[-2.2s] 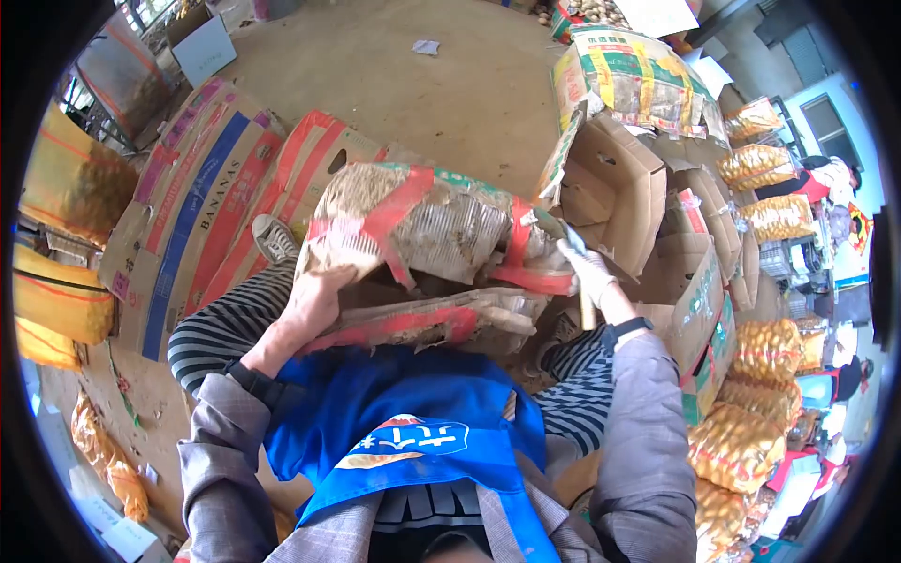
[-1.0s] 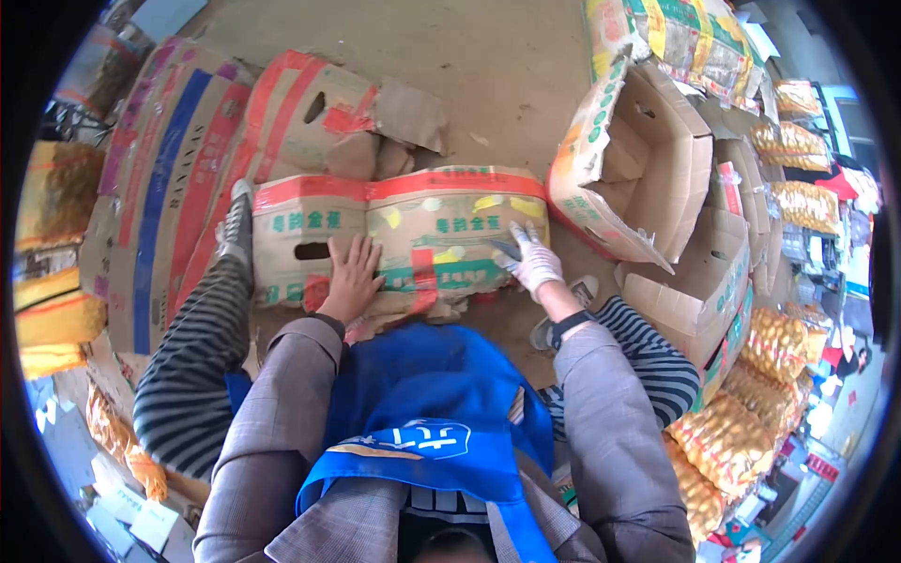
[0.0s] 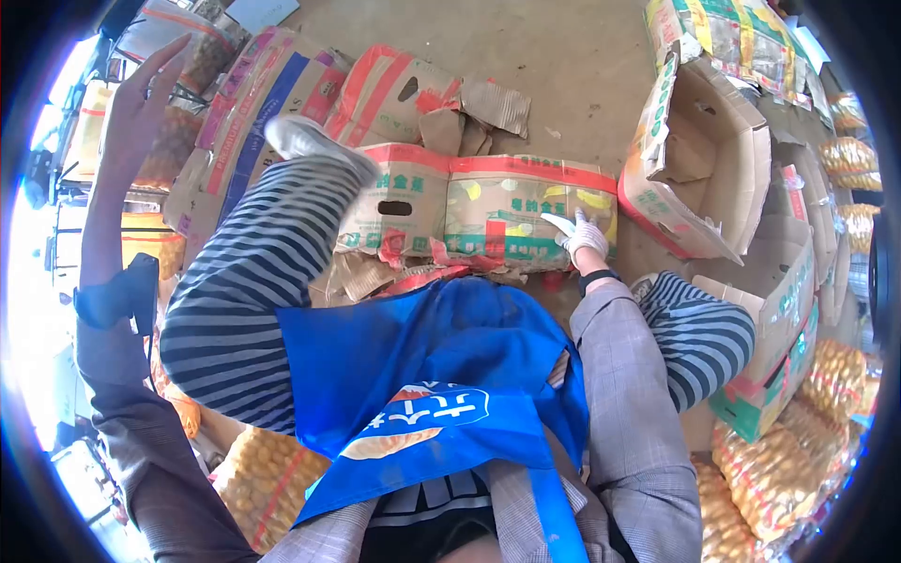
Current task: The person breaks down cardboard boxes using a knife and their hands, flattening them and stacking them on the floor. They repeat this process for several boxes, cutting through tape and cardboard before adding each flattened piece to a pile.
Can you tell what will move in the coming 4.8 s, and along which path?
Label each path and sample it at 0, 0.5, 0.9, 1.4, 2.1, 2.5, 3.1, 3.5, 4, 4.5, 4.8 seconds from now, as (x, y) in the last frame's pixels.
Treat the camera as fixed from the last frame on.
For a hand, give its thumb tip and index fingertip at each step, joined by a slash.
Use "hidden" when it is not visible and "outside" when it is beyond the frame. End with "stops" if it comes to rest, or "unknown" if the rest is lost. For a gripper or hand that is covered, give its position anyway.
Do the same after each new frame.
knife with wooden handle: (569, 228) (636, 178) (695, 98) (760, 175) (751, 300) (752, 308) (745, 272) (738, 259) (727, 245) (728, 253) (724, 245)
worn box with red tape and yellow-green print: (472, 211) (471, 209) (471, 209) (484, 209) (521, 206) (436, 202) (316, 153) (360, 188) (312, 144) (344, 184) (342, 177)
left hand: (176, 67)/(187, 42) (264, 164)/(264, 152) (293, 207)/(291, 195) (367, 236)/(345, 232) (386, 231)/(354, 233) (353, 229)/(347, 236) (221, 250)/(235, 241) (323, 300)/(336, 293) (247, 269)/(265, 255) (322, 294)/(331, 296) (329, 293)/(337, 291)
right hand: (556, 235)/(580, 210) (624, 195)/(614, 155) (661, 108)/(672, 104) (720, 165)/(732, 141) (739, 296)/(757, 280) (742, 302)/(753, 288) (729, 271)/(747, 257) (723, 258)/(741, 241) (716, 244)/(730, 226) (712, 252)/(731, 233) (706, 245)/(722, 226)

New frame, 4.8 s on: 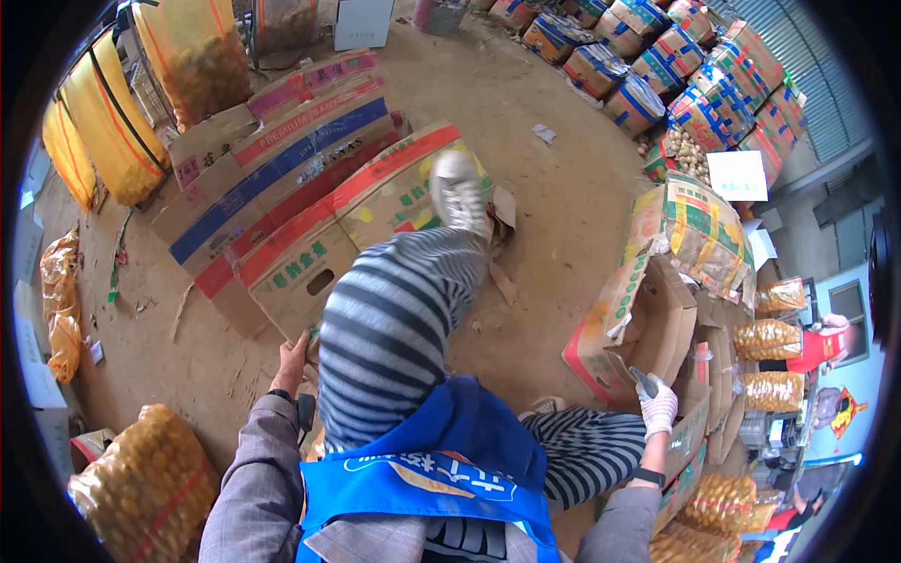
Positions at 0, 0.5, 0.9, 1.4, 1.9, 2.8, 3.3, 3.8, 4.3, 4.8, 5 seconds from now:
knife with wooden handle: (650, 387) (660, 360) (615, 338) (614, 353) (604, 353) (615, 329) (565, 302) (600, 398) (598, 343) (576, 332) (588, 335)
worn box with red tape and yellow-green print: (355, 232) (393, 215) (393, 215) (408, 215) (422, 212) (409, 195) stops
cardboard box with red stripe and orange fruit print: (633, 331) (633, 331) (633, 331) (629, 330) (633, 334) (532, 306) (530, 301) (532, 304) (525, 304) (488, 303) (487, 307)
left hand: (305, 332)/(309, 333) (297, 326)/(275, 317) (322, 228)/(324, 200) (465, 176)/(464, 155) (475, 191)/(468, 170) (549, 300)/(552, 271) (543, 288)/(543, 257) (543, 288)/(544, 258) (574, 331)/(576, 316) (562, 355)/(556, 342) (554, 357)/(551, 341)
right hand: (639, 385)/(652, 375) (644, 361)/(652, 342) (608, 340)/(613, 336) (601, 350)/(605, 346) (604, 348)/(608, 359) (614, 328)/(616, 327) (566, 303)/(565, 310) (600, 397)/(601, 402) (584, 350)/(593, 349) (566, 346)/(574, 338) (575, 339)/(581, 333)

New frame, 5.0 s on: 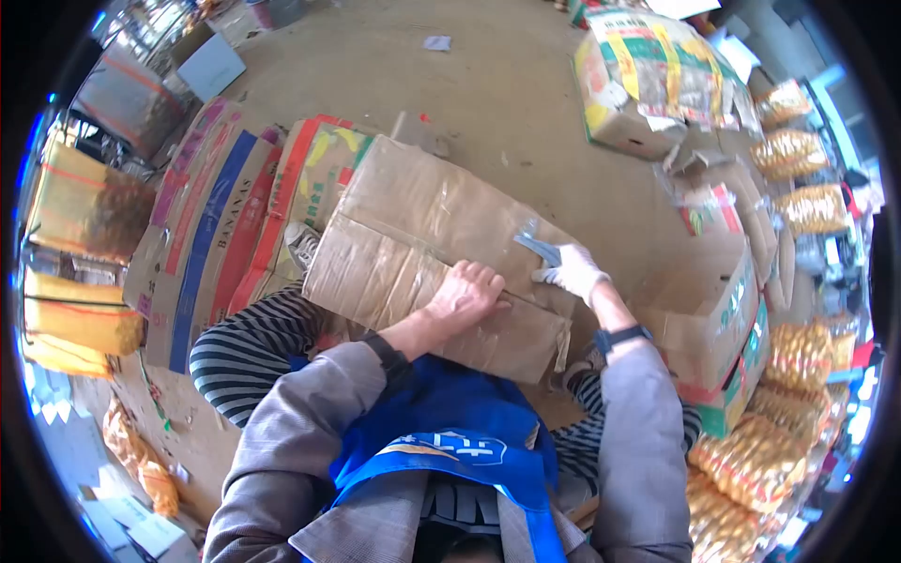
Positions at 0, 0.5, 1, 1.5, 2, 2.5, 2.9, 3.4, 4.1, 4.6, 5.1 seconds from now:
knife with wooden handle: (549, 255) (370, 228) (367, 228) (406, 244) (408, 245) (471, 269) (533, 247) (517, 228) (630, 326) (722, 303) (596, 311)
cardboard box with red stripe and orange fruit print: (443, 260) (435, 255) (435, 256) (437, 259) (431, 259) (470, 273) (479, 259) (471, 277) (459, 276) (496, 170) (462, 276)
left hand: (504, 308)/(490, 293) (489, 304)/(490, 290) (492, 300)/(492, 282) (490, 300)/(490, 285) (479, 311)/(485, 296) (382, 254)/(362, 220) (459, 279)/(464, 247) (475, 374)/(441, 353) (428, 222)/(433, 219) (508, 276)/(509, 248) (457, 369)/(471, 353)
right hand: (531, 269)/(542, 255) (366, 230)/(376, 224) (364, 232)/(379, 234) (405, 252)/(417, 253) (408, 259)/(417, 255) (482, 280)/(491, 284) (520, 260)/(535, 258) (504, 252)/(518, 250) (635, 304)/(621, 302) (717, 302)/(704, 289) (596, 324)/(596, 317)

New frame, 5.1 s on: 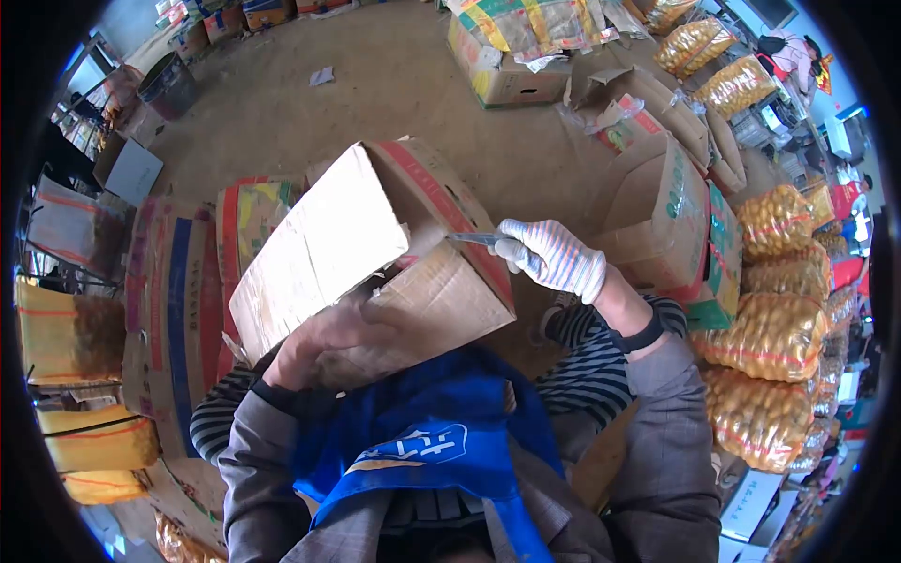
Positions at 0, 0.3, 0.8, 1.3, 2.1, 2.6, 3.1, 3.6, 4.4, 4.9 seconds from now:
knife with wooden handle: (497, 241) (485, 246) (421, 288) (402, 296) (589, 260) (504, 199) (561, 243) (576, 253) (585, 250) (590, 248)
cardboard box with red stripe and orange fruit print: (373, 260) (373, 258) (351, 276) (345, 273) (477, 282) (254, 169) (231, 309) (240, 264) stops
cardboard box with red stripe marked A01: (655, 218) (655, 218) (655, 218) (655, 218) (655, 218) (655, 218) (655, 218) (655, 218) (623, 213) (415, 254)
left hand: (393, 340)/(403, 322) (412, 356)/(413, 342) (348, 342)/(331, 330) (267, 336)/(229, 306) (421, 395)/(426, 351) (185, 378)/(176, 313) (293, 384)/(280, 365) (287, 372)/(276, 355) (169, 284)/(161, 251) (435, 336)/(444, 277)
right hand: (501, 251)/(502, 247) (500, 257)/(500, 251) (417, 306)/(390, 308) (401, 303)/(407, 283) (590, 202)/(593, 200) (514, 102)/(497, 102) (582, 184)/(577, 179) (583, 211)/(572, 210) (653, 173)/(659, 177) (573, 216)/(573, 232)

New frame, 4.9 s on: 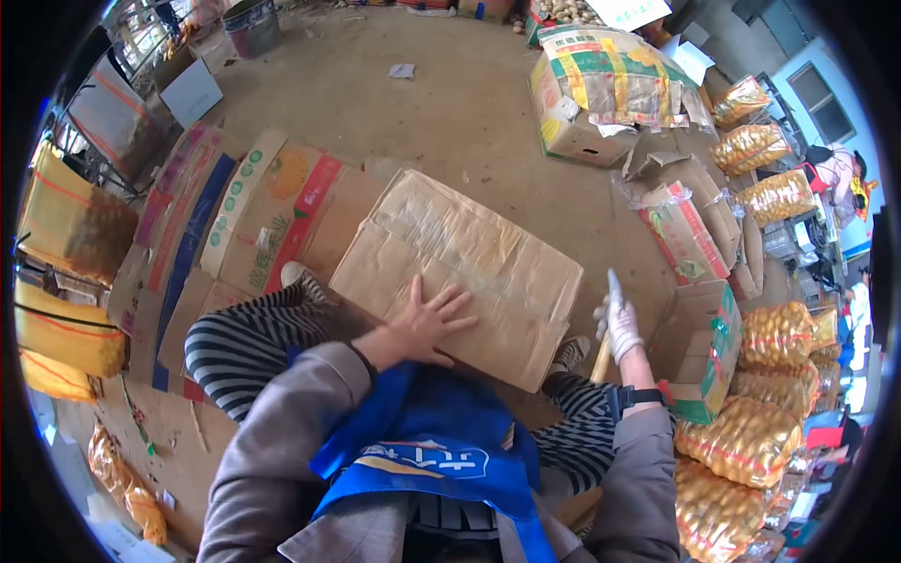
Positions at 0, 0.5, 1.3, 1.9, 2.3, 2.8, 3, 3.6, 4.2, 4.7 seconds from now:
knife with wooden handle: (612, 317) (429, 244) (557, 298) (514, 262) (513, 258) (616, 321) (618, 307) (568, 262) (483, 315) (618, 284)
cardboard box with red stripe marked A01: (458, 274) (449, 260) (463, 269) (472, 270) (473, 290) (487, 299) (470, 296) (456, 256) (448, 284) (469, 256)
left hand: (450, 356)/(477, 304) (402, 330)/(418, 276) (396, 325)/(404, 266) (488, 305)/(481, 276) (476, 368)/(449, 355) (453, 272)/(438, 224) (414, 234)/(399, 223) (467, 316)/(464, 290) (407, 321)/(414, 287) (322, 260)/(326, 212)
right hand: (607, 284)/(600, 298) (428, 246)/(436, 248) (549, 300)/(555, 299) (510, 282)/(513, 274) (508, 281)/(514, 275) (628, 295)/(614, 292) (628, 290)/(613, 284) (572, 263)/(568, 254) (483, 340)/(478, 329) (597, 280)/(609, 284)

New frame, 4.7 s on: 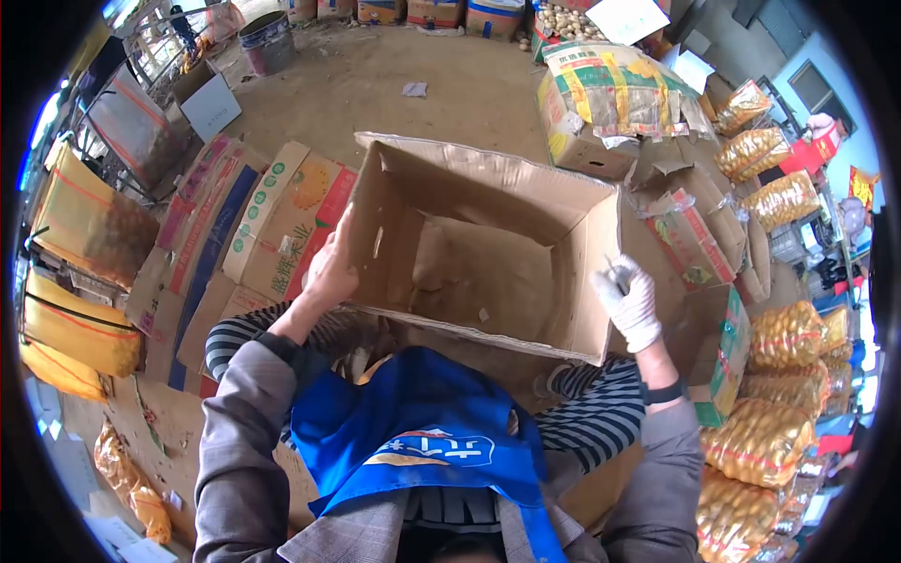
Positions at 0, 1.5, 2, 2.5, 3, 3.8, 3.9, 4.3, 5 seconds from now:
knife with wooden handle: (618, 277) hidden (519, 259) (593, 312) (652, 320) (745, 332) (686, 359) (632, 312) (472, 288)
cardboard box with red stripe marked A01: (481, 251) (417, 111) (237, 240) (259, 256) (295, 231) stops
green and brown cardboard box: (711, 352) (711, 352) (711, 352) (711, 352) (715, 351) (642, 269) (574, 261) (497, 297) (492, 295)
left hand: (347, 259)/(351, 215) (222, 247)/(228, 229) (208, 374)/(214, 365) (277, 402)/(275, 392) (336, 335)/(333, 329) (345, 173)/(341, 132) (429, 232)/(433, 156) (475, 333)/(483, 293) (472, 361)/(473, 319)
right hand: (598, 274)/(610, 277) (690, 178)/(666, 151) (549, 195)/(519, 203) (619, 272)/(604, 272) (707, 348)/(707, 349) (740, 300)/(746, 278) (691, 314)/(689, 302) (625, 276)/(624, 281) (477, 288)/(483, 289)

